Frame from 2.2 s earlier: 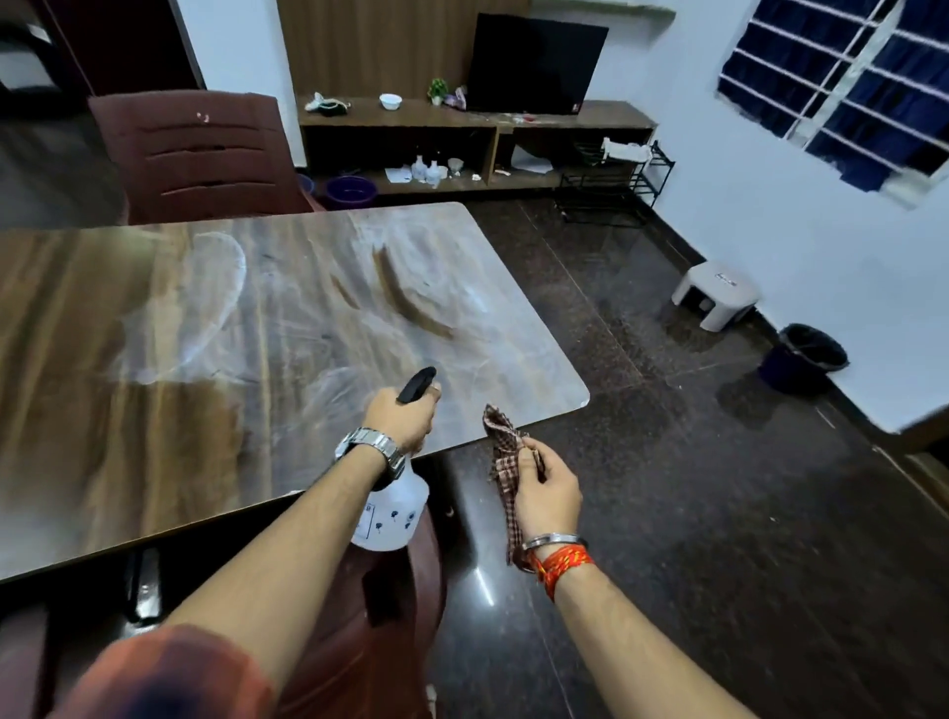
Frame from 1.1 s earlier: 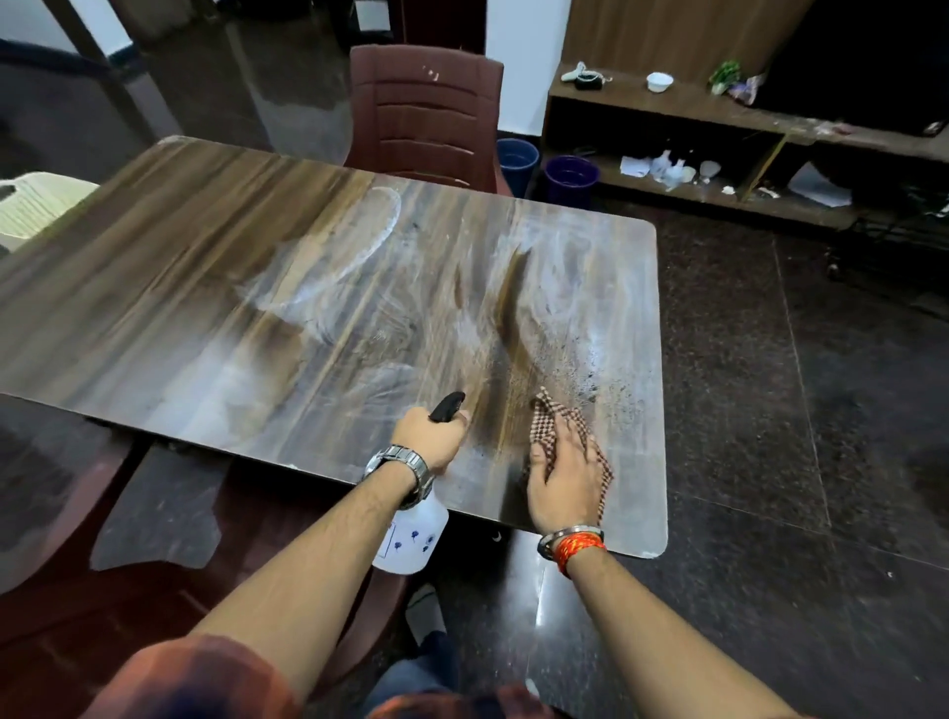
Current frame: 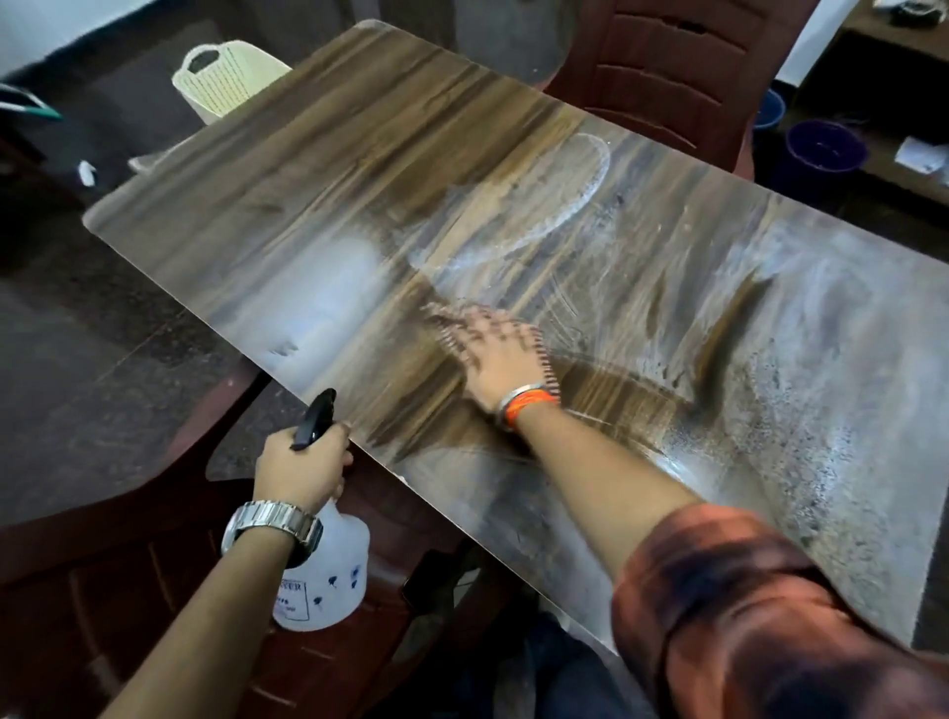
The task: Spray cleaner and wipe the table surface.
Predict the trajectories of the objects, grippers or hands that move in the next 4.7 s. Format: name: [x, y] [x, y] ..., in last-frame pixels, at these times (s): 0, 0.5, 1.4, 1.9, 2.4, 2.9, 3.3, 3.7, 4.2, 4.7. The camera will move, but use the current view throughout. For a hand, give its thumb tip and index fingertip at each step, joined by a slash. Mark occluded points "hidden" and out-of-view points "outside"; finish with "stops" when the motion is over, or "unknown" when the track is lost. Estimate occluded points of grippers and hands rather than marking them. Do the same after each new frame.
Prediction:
white spray bottle with black nozzle: [319, 534] [338, 489] [380, 335] [398, 336] [417, 337] [406, 414] [383, 555] [436, 663] outside outside
red checkered cloth: [492, 344] [439, 387] [421, 229] [465, 264] [513, 302] [603, 236] [434, 415] [573, 571] [553, 550] [575, 508]
left hand: [345, 424]/[349, 448] [372, 370]/[372, 405] [394, 252]/[396, 269] unknown
right hand: [466, 364]/[454, 330] [411, 419]/[393, 405] [405, 249]/[382, 230] unknown

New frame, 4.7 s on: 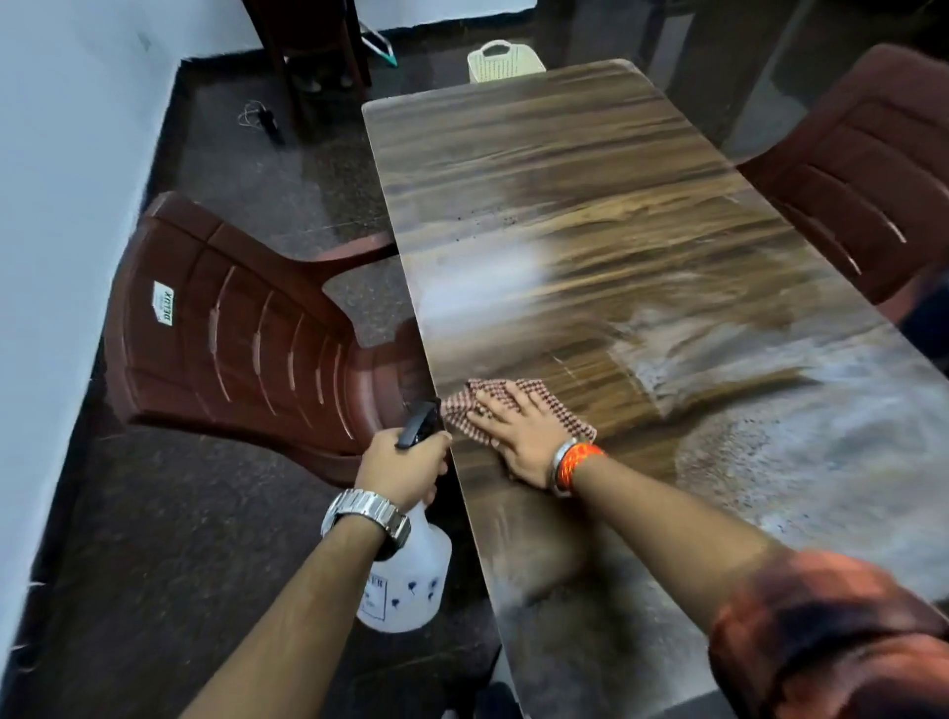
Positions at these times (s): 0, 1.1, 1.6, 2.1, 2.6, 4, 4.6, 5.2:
white spray bottle with black nozzle: [406, 541] [540, 699] [721, 600] [688, 518] [646, 482] [752, 528] outside outside
red checkered cloth: [509, 411] [685, 539] [869, 497] [816, 495] [597, 366] [889, 380] [877, 502] [608, 653]
left hand: [445, 434]/[444, 459] [565, 553]/[567, 585] [729, 456]/[729, 502] [712, 399]/[707, 431] [634, 379]/[633, 400] [734, 413]/[739, 434] [649, 587]/[651, 605] [579, 637]/[587, 660]
right hand: [496, 446]/[473, 420] [665, 578]/[638, 525] [826, 511]/[815, 465] [790, 520]/[751, 472] [597, 386]/[572, 362] [862, 397]/[847, 369] [863, 531]/[842, 483] [613, 707]/[572, 665]

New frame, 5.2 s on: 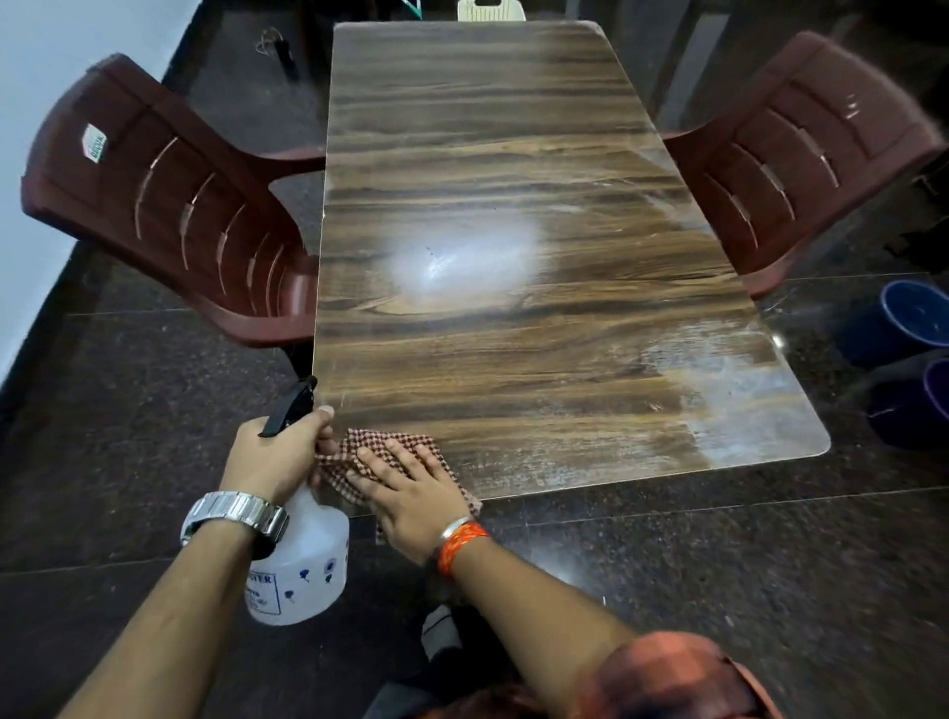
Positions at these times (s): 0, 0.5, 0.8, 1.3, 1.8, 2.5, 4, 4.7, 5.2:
white spray bottle with black nozzle: [300, 529] [272, 531] [261, 535] [310, 515] [505, 468] [599, 427] [709, 317] [681, 331] [684, 278]
red checkered cloth: [389, 467] [373, 465] [336, 441] [380, 460] [788, 397] [761, 337] [705, 324] [592, 287] [530, 162]
left hand: [330, 411]/[335, 432] [295, 411]/[301, 440] [277, 414]/[283, 444] [335, 396]/[340, 420] [531, 368]/[532, 390] [615, 337]/[615, 360] [686, 234]/[693, 262] [617, 267]/[629, 292] [611, 241]/[621, 250]
right hand: [378, 503]/[357, 470] [341, 516]/[335, 461] [325, 473]/[297, 444] [369, 508]/[335, 477] [762, 408]/[768, 385] [739, 349]/[741, 321] [709, 353]/[679, 329] [619, 294]/[591, 307] [546, 183]/[517, 173]

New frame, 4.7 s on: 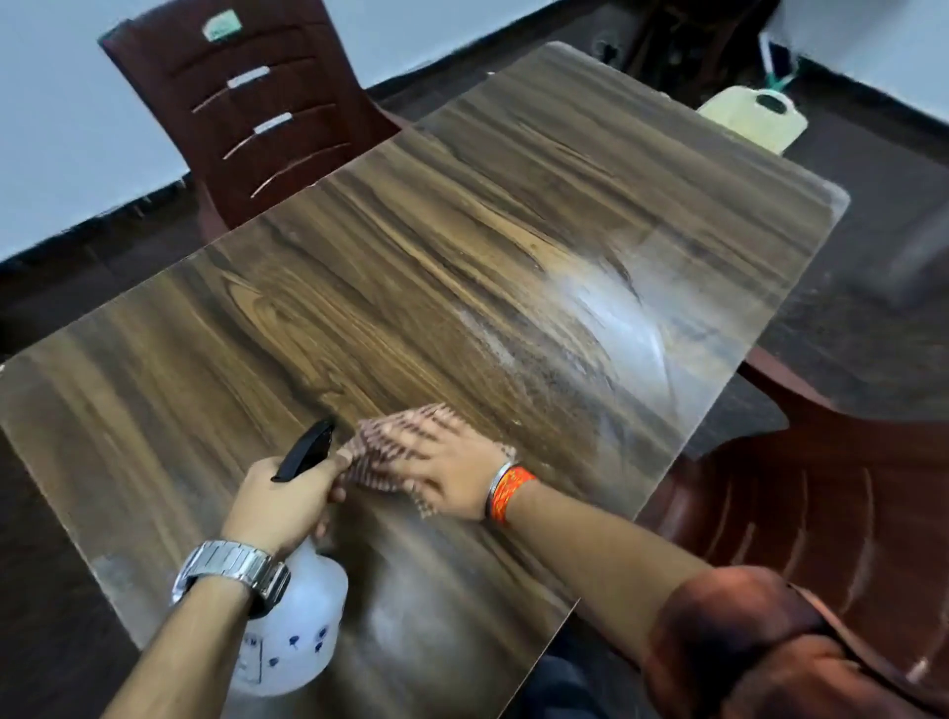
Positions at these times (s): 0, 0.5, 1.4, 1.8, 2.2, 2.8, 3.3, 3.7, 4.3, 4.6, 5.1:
white spray bottle with black nozzle: [294, 586] [414, 543] [468, 531] [417, 598] [393, 680] outside outside outside outside outside outside
red checkered cloth: [408, 448] [526, 279] [552, 423] [532, 507] [626, 397] outside [128, 567] [138, 590] [300, 414] [300, 704] [480, 553]
left hand: [348, 448]/[341, 487] [419, 422]/[423, 441] [471, 408]/[474, 433] [431, 457]/[434, 480] [401, 516]/[406, 539] outside outside outside outside outside [333, 631]/[342, 652]
right hand: [412, 482]/[389, 465] [517, 312]/[507, 279] [551, 476]/[527, 440] [562, 559]/[517, 519] [608, 429]/[598, 389] outside [130, 607]/[84, 590] [148, 648]/[109, 627] [298, 451]/[286, 412] outside [495, 599]/[462, 567]

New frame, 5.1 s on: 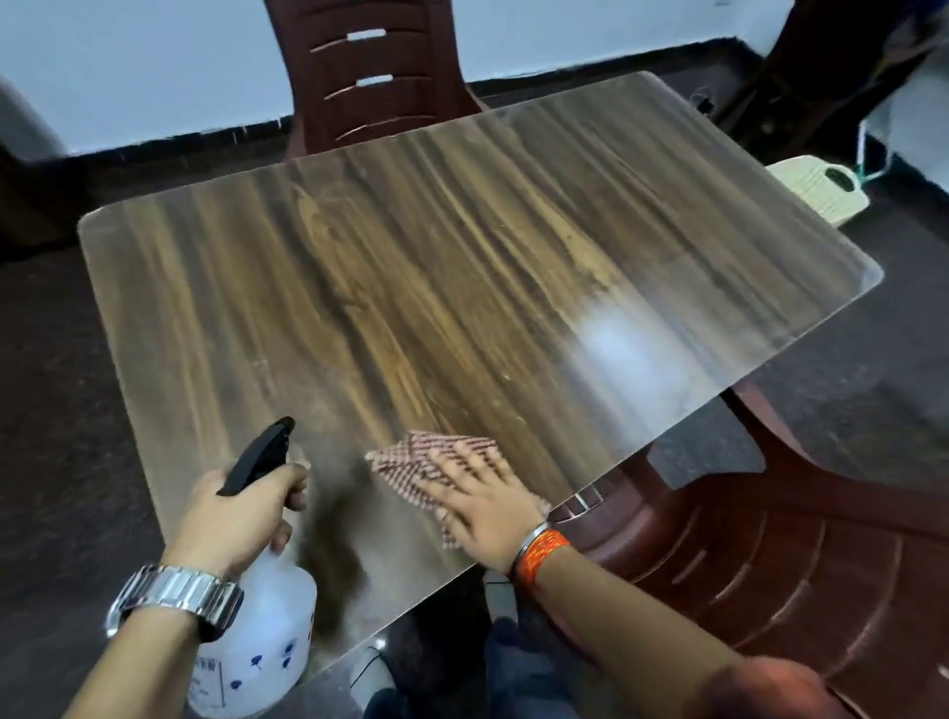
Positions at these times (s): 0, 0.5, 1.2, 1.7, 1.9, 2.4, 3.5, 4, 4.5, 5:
white spray bottle with black nozzle: [257, 600] [522, 450] [493, 467] [345, 571] [445, 610] outside outside outside [900, 154] [808, 188]
red checkered cloth: [440, 471] [643, 344] [682, 352] [483, 444] [583, 453] outside outside [870, 207] [780, 193] [727, 252]
left hand: [302, 466]/[304, 485] [543, 380]/[545, 396] [517, 389]/[515, 412] [406, 524]/[401, 487] [517, 575]/[512, 522] outside outside outside [906, 143]/[882, 135] [818, 184]/[783, 181]
right hand: [443, 512]/[421, 479] [672, 346]/[667, 318] [695, 367]/[701, 331] [520, 492]/[500, 454] [659, 541]/[645, 482] outside outside outside [914, 136]/[889, 131] [822, 181]/[804, 183]

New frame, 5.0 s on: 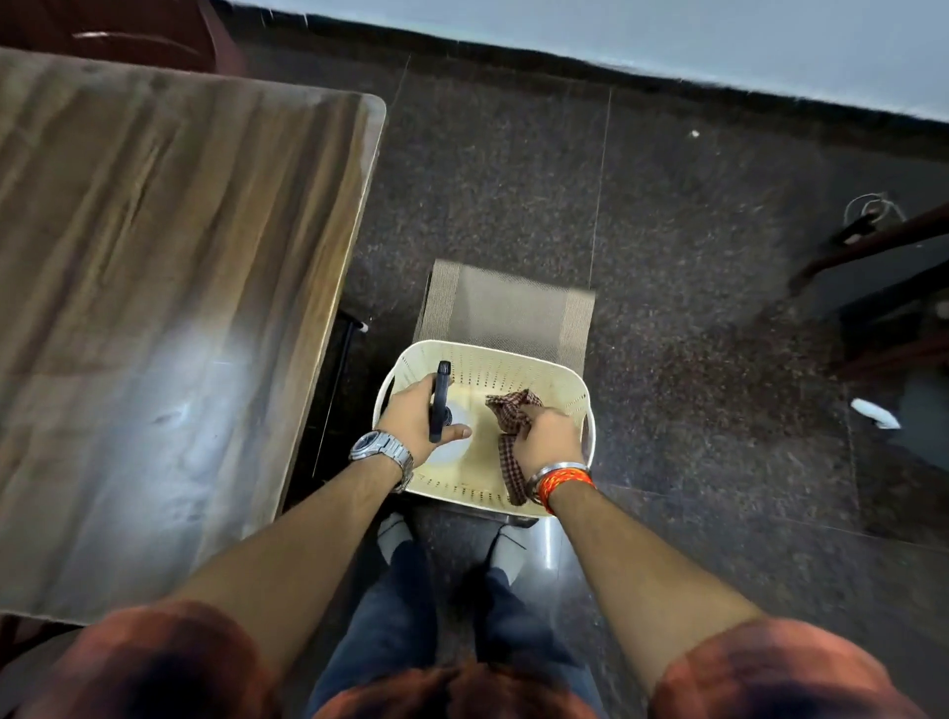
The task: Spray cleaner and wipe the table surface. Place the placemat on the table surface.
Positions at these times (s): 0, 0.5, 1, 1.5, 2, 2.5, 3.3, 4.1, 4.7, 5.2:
red checkered cloth: [513, 427] [515, 433] [516, 452] [516, 452] [516, 452] [516, 452] hidden hidden hidden hidden
gray-brown woven placemat: [507, 317] [507, 317] [507, 317] [501, 308] [491, 216] [215, 343] outside outside outside outside
left hand: [474, 430]/[448, 387] [432, 434]/[433, 402] [412, 324]/[416, 311] [446, 318]/[411, 298] [393, 221]/[358, 239] outside/[87, 256] outside outside outside outside
right hand: [528, 432]/[518, 414] [514, 441]/[512, 406] [593, 305]/[597, 302] [547, 308]/[559, 296] [492, 207]/[523, 205] [175, 227]/[259, 151] outside outside outside outside

